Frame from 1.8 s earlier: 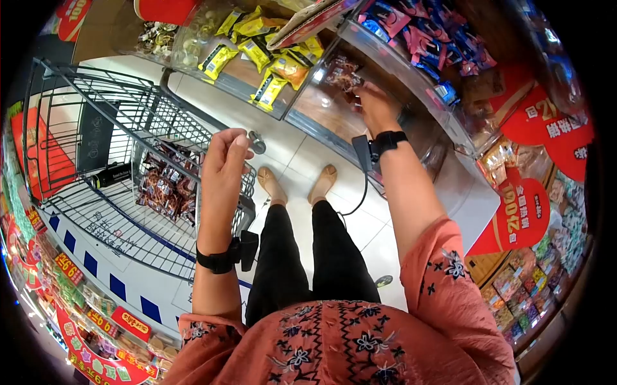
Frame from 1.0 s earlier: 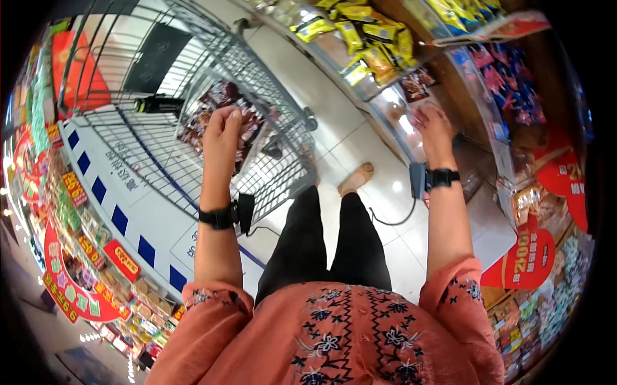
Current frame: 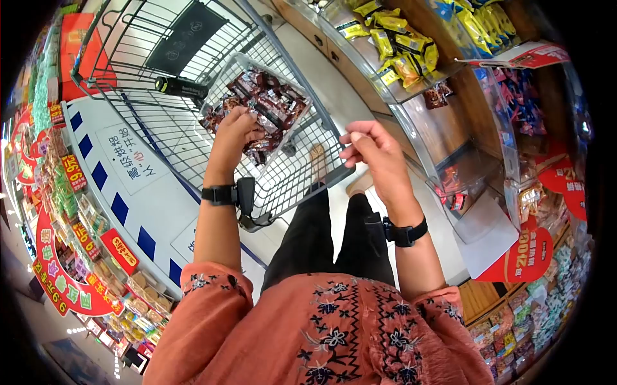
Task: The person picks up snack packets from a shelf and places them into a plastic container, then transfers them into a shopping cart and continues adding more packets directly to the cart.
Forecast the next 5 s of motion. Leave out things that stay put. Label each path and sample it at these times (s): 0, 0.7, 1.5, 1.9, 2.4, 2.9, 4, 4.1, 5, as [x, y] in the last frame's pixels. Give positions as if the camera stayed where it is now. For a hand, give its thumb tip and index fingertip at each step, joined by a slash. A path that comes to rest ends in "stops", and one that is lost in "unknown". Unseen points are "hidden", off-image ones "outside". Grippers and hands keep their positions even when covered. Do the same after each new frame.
brown cookie packet: [249, 127] [387, 136] [424, 138] [432, 134] [435, 107] [429, 97] stops
brown cookie packet: hidden hidden hidden hidden hidden hidden hidden [257, 105] [300, 130]
left hand: [253, 113]/[255, 114] [352, 127]/[350, 118] [414, 136]/[407, 128] [417, 125]/[414, 123] [396, 118]/[392, 118] [372, 118]/[371, 119] [271, 114]/[265, 107] [271, 120]/[266, 112] [284, 131]/[282, 120]
right hand: [357, 134]/[348, 129] [407, 137]/[390, 125] [442, 139]/[430, 135] [449, 141]/[441, 136] [444, 114]/[440, 112] [435, 105]/[435, 104] [398, 138]/[388, 135] [387, 138]/[377, 135] [350, 141]/[340, 132]

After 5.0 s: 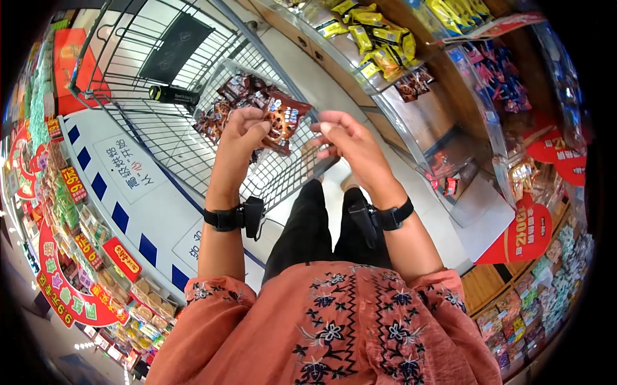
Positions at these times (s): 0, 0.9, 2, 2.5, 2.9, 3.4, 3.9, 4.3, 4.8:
brown cookie packet: [281, 121] [377, 133] [439, 101] [402, 93] stops
brown cookie packet: hidden hidden hidden hidden hidden hidden hidden [230, 116] [321, 123]
left hand: [266, 122]/[264, 113] [374, 123]/[371, 119] [374, 106]/[369, 102] [337, 113]/[335, 111] [300, 117]/[299, 117] [252, 110]/[244, 101] [248, 116]/[247, 107] [237, 112]/[237, 103] [301, 116]/[306, 101]
right hand: [326, 125]/[318, 119] [398, 139]/[389, 124] [448, 106]/[443, 103] [406, 97]/[407, 94] [412, 97]/[416, 95] [372, 117]/[364, 115] [338, 131]/[331, 129] [329, 133]/[321, 131] [345, 126]/[335, 123]

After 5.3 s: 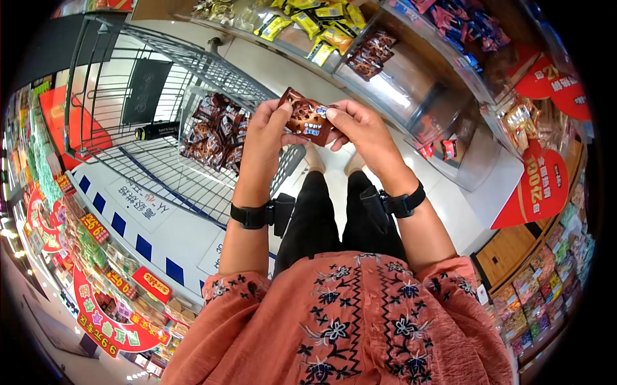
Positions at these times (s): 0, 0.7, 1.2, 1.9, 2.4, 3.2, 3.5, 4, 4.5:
brown cookie packet: [307, 116] [342, 102] [357, 112] [370, 71] [358, 71] stops
brown cookie packet: hidden hidden hidden hidden hidden hidden hidden [207, 144] [259, 127]
left hand: [285, 103]/[295, 105] [314, 86]/[327, 96] [358, 111]/[358, 97] [332, 98]/[327, 94] [311, 111]/[310, 108] [220, 130]/[205, 125] [227, 144]/[209, 133] [201, 142]/[202, 132] [231, 125]/[244, 104]
right hand: [332, 111]/[324, 113] [369, 104]/[362, 109] [379, 105]/[374, 100] [376, 75]/[377, 76] [367, 81]/[366, 77] [344, 99]/[337, 98] [312, 121]/[306, 120] [290, 127]/[285, 126] [280, 124]/[277, 122]

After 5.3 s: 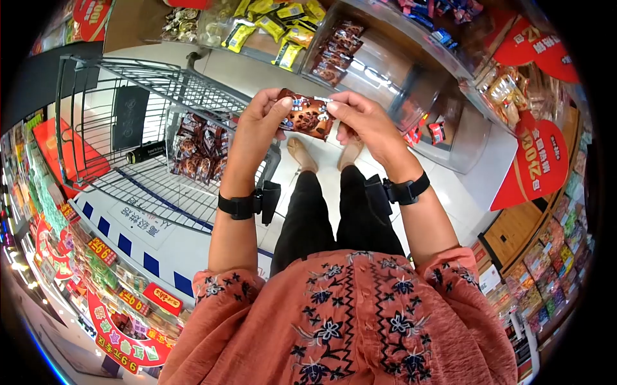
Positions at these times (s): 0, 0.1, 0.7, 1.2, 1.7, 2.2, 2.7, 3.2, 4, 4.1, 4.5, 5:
brown cookie packet: [307, 115] [314, 115] [337, 108] [337, 71] [325, 76] stops
brown cookie packet: hidden hidden hidden hidden hidden hidden [190, 147] [181, 152] [268, 113] [279, 106] [329, 93] [346, 102]
left hand: [286, 97]/[293, 98] [292, 95]/[298, 97] [316, 85]/[318, 92] [275, 103]/[277, 103] [240, 119]/[245, 116] [181, 151]/[180, 153] [195, 148]/[186, 152] [176, 164]/[182, 160] [252, 126]/[258, 119] [268, 118]/[267, 111] [335, 119]/[323, 99] [331, 79]/[332, 85]
right hand: [333, 102]/[327, 106] [336, 103]/[333, 105] [353, 101]/[349, 103] [348, 69]/[346, 69] [339, 75]/[339, 72] [277, 113]/[273, 113] [226, 160]/[227, 160] [201, 166]/[179, 148] [275, 110]/[274, 118] [300, 97]/[297, 99] [341, 88]/[329, 85] [362, 93]/[348, 93]

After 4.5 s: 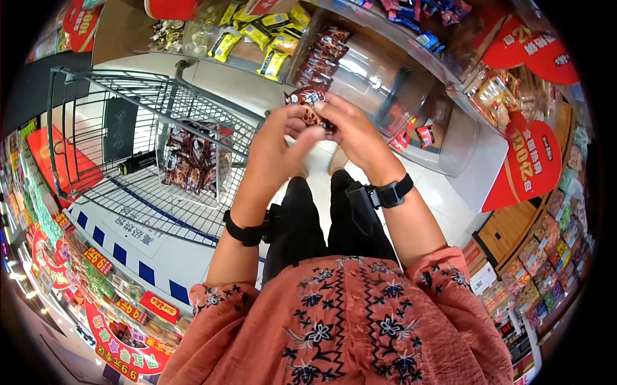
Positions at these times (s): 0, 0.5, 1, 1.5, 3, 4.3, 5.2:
brown cookie packet: [310, 106] [328, 113] [347, 91] [368, 56] [363, 47] stops
brown cookie packet: hidden hidden hidden hidden hidden [244, 142] [350, 79]
left hand: [316, 132]/[304, 113] [312, 92]/[314, 97] [307, 76]/[308, 78] [262, 104]/[268, 103] [194, 134]/[172, 132] [216, 132]/[239, 128] [296, 93]/[297, 91]
right hand: [322, 101]/[310, 97] [343, 105]/[331, 104] [370, 86]/[362, 88] [379, 55]/[376, 55] [234, 149]/[231, 150] [271, 125]/[272, 127] [369, 81]/[368, 81]

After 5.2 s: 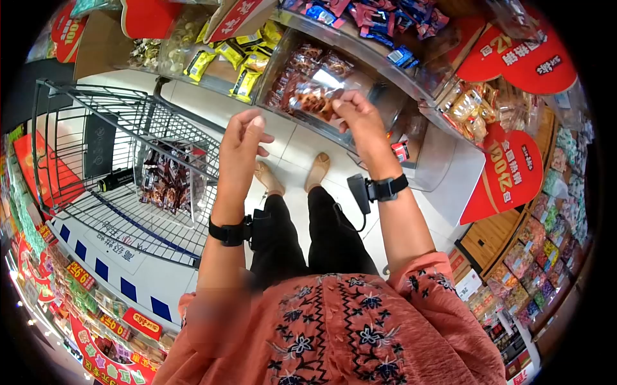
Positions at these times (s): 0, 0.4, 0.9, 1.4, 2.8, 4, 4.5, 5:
brown cookie packet: [315, 101] [346, 78] [332, 76] stops
brown cookie packet: hidden hidden hidden hidden [163, 181] [285, 116] [330, 91] [326, 90]
left hand: [259, 119]/[261, 115] [245, 136]/[249, 131] [220, 152]/[225, 147] [142, 171]/[145, 171] [149, 188]/[154, 177] [245, 127]/[243, 123] [226, 142]/[226, 139] [191, 164]/[193, 160]
right hand: [336, 102]/[335, 102] [356, 84]/[357, 85] [346, 80]/[347, 79] [293, 107]/[289, 107] [169, 173]/[173, 169] [309, 116]/[308, 120] [342, 95]/[341, 96] [337, 93]/[337, 93]

